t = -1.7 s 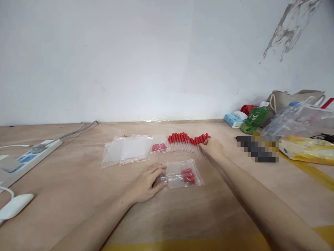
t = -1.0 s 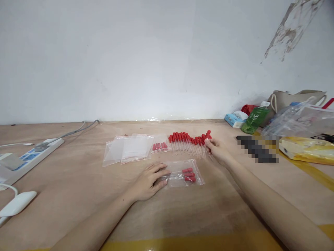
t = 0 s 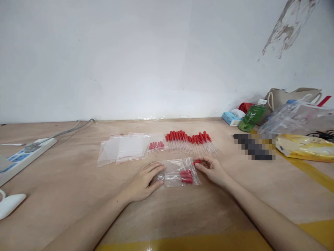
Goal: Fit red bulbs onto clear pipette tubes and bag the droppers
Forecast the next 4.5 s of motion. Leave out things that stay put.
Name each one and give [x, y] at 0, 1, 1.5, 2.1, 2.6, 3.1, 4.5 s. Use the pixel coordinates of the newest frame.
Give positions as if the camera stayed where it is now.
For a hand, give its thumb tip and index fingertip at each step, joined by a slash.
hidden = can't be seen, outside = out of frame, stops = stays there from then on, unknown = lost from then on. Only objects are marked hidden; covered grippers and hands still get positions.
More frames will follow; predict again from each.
red-bulb dropper: [189, 164] [176, 169] [176, 169] [176, 169] hidden hidden hidden
red-bulb dropper: hidden [210, 143] [209, 134] [206, 153] [185, 162] [179, 164] [175, 165]
right hand: [195, 164]/[195, 161] [205, 142]/[206, 140] [203, 132]/[205, 134] [210, 146]/[214, 146] [194, 159]/[196, 158] [189, 159]/[190, 160] [188, 158]/[189, 159]

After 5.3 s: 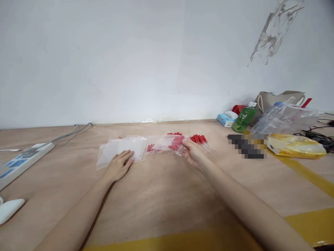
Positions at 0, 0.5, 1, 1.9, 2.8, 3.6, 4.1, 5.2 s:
clear zip bag: [169, 144] [157, 143] stops
clear zip bag: [131, 149] [129, 148] [179, 179] [181, 179] [181, 176] [179, 176] [178, 176] [181, 172]
red-bulb dropper: hidden hidden [208, 143] [208, 141] [200, 161] [189, 175] [185, 174] [192, 172]
left hand: [133, 158]/[134, 151] [127, 154]/[129, 153] [161, 184]/[169, 177] [162, 188]/[169, 178] [164, 186]/[167, 168] [163, 188]/[170, 178] [166, 191]/[175, 183] [164, 189]/[172, 181]
right hand: [181, 140]/[181, 140] [159, 156]/[164, 153] [210, 144]/[209, 143] [202, 137]/[203, 142] [202, 158]/[205, 157] [197, 177]/[196, 174] [195, 175]/[194, 172] [194, 177]/[192, 166]

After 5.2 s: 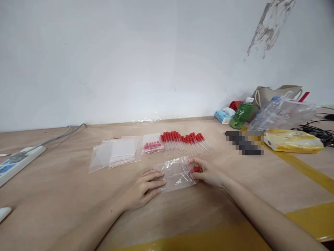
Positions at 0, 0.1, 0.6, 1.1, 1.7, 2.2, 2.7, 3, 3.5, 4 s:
red-bulb dropper: [188, 172] [187, 172] [186, 170] [182, 171] [179, 174] [176, 180] [175, 178] stops
red-bulb dropper: hidden hidden hidden hidden hidden hidden hidden [199, 142] [196, 137] [203, 155]
left hand: [159, 191]/[168, 183] [158, 191]/[167, 183] [160, 191]/[169, 184] [159, 192]/[170, 184] [157, 190]/[162, 175] stops
right hand: [190, 177]/[188, 166] [190, 176]/[190, 166] [186, 171]/[188, 173] [192, 173]/[189, 170] [191, 175]/[191, 170] [189, 182]/[186, 179] [193, 163]/[193, 161] [195, 144]/[197, 144] [192, 137]/[195, 140] [199, 154]/[209, 143]

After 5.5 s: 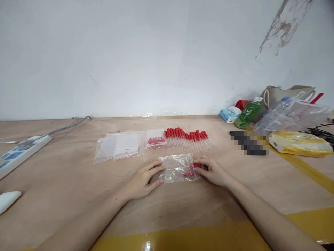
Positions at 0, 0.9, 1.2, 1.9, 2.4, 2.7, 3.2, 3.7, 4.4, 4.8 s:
red-bulb dropper: [188, 167] [177, 171] stops
red-bulb dropper: hidden hidden hidden [205, 135] [205, 152] [206, 153] [205, 152] [201, 154] [198, 156] [189, 164]
right hand: [194, 170]/[192, 166] [192, 173]/[190, 173] [200, 150]/[203, 149] [200, 136]/[200, 136] [205, 151]/[211, 142] [206, 150]/[211, 142] [204, 150]/[211, 142] [202, 151]/[208, 148] [200, 152]/[205, 152] [194, 166]/[195, 162]

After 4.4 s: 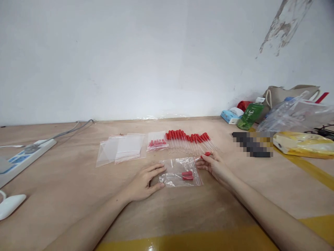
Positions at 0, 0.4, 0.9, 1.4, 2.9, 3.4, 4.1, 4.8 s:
red-bulb dropper: [199, 158] [190, 167] [178, 170] [179, 171] [179, 171] [179, 171] hidden hidden
red-bulb dropper: hidden hidden hidden hidden [209, 156] [201, 159] [185, 167] [176, 166]
right hand: [202, 154]/[207, 154] [195, 169]/[197, 165] [191, 169]/[190, 169] [202, 148]/[202, 147] [209, 151]/[210, 150] [202, 158]/[207, 154] [193, 168]/[196, 165] [204, 146]/[202, 145]

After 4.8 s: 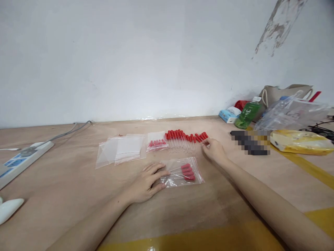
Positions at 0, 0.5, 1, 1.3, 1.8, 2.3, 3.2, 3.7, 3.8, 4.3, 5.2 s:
clear zip bag: [181, 172] [180, 172] [181, 171] [181, 170] [181, 171] [181, 170] [181, 171] [192, 157] [190, 146] [157, 141] [158, 141]
clear zip bag: hidden hidden hidden hidden [129, 146] [129, 146] [129, 146] [129, 146] [129, 146] [127, 146] [169, 198]
red-bulb dropper: [206, 143] [203, 139] [208, 152] [210, 151] [195, 160] [185, 163] hidden hidden hidden hidden hidden
left hand: [165, 185]/[170, 174] [165, 185]/[169, 173] [164, 184]/[169, 171] [164, 184]/[169, 171] [164, 184]/[169, 171] [164, 184]/[169, 171] [165, 183]/[169, 167] [146, 163]/[146, 152] [138, 157]/[137, 147] [131, 156]/[133, 153] [155, 180]/[160, 162]
right hand: [204, 145]/[202, 145] [197, 141]/[199, 139] [207, 150]/[214, 142] [209, 148]/[218, 142] [195, 158]/[197, 159] [195, 158]/[197, 158] [190, 161]/[196, 165] [203, 149]/[199, 149] [203, 142]/[200, 141] [160, 138]/[165, 139] [199, 146]/[199, 143]

